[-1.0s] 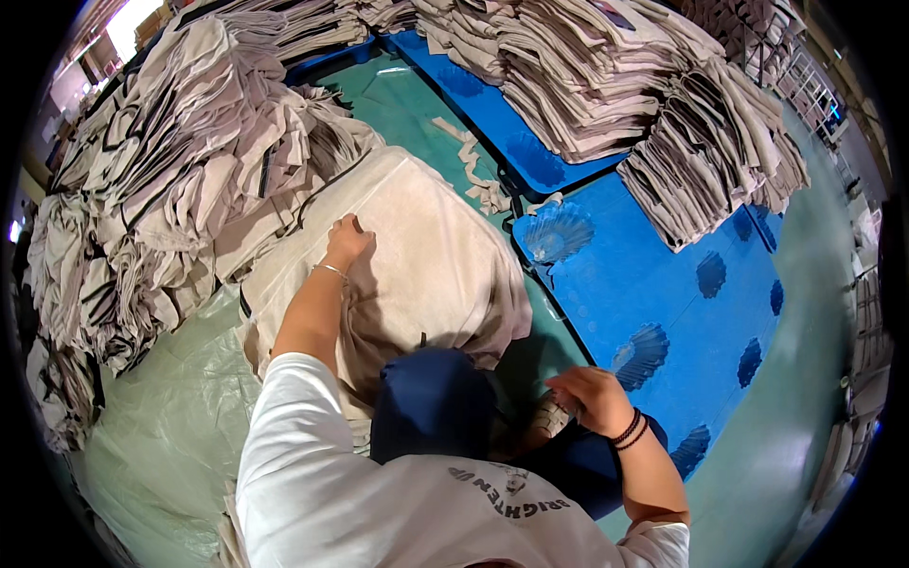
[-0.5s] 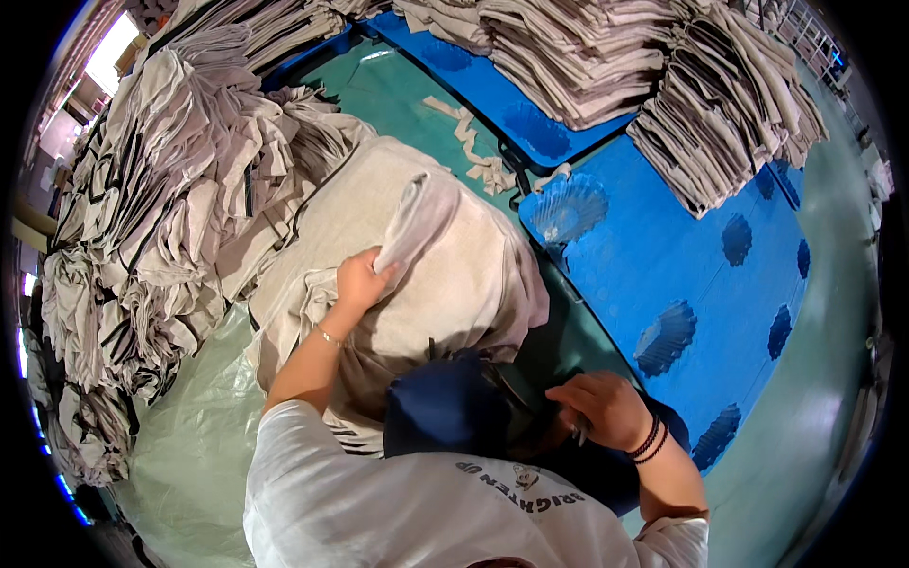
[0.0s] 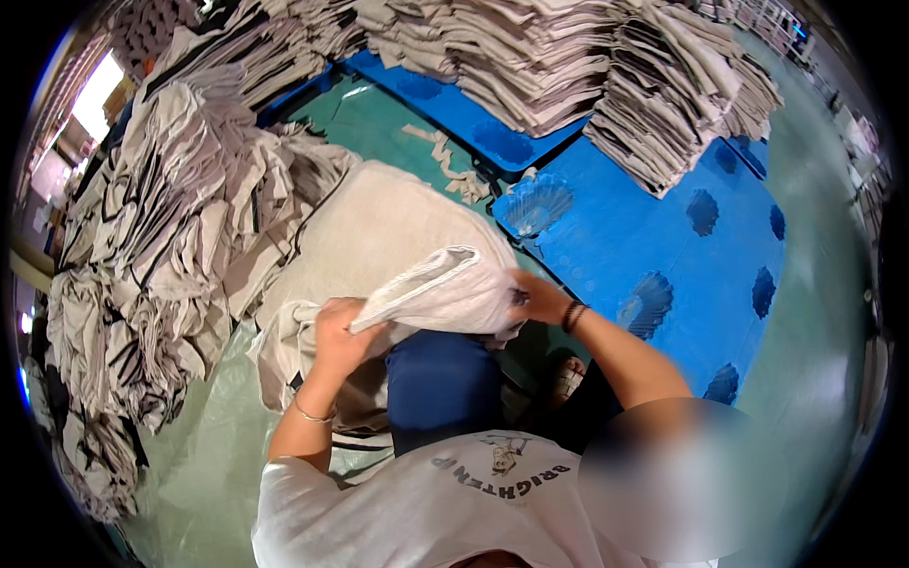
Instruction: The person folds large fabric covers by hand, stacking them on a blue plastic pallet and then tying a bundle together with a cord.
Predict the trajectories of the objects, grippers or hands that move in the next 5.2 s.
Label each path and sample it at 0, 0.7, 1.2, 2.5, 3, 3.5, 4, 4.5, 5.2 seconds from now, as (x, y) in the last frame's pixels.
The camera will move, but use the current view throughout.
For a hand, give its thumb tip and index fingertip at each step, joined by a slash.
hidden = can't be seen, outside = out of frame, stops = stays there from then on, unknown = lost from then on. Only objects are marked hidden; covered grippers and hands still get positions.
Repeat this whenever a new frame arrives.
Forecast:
beige fabric cover: (440, 298) (423, 208) (853, 239) (718, 314) (703, 341) (740, 326) (750, 431) (798, 343) (744, 297)
small dark thread snips: (520, 297) (605, 230) hidden hidden hidden (736, 436) hidden (801, 485) (784, 444)
left hand: (380, 321)/(372, 310) (192, 142)/(191, 123) (811, 31)/(784, 2) (633, 330)/(633, 331) (601, 348)/(602, 352) (625, 333)/(624, 341) (645, 327)/(640, 345) (733, 232)/(735, 231) (668, 289)/(663, 266)
right hand: (512, 316)/(508, 273) (591, 231)/(594, 207) unknown

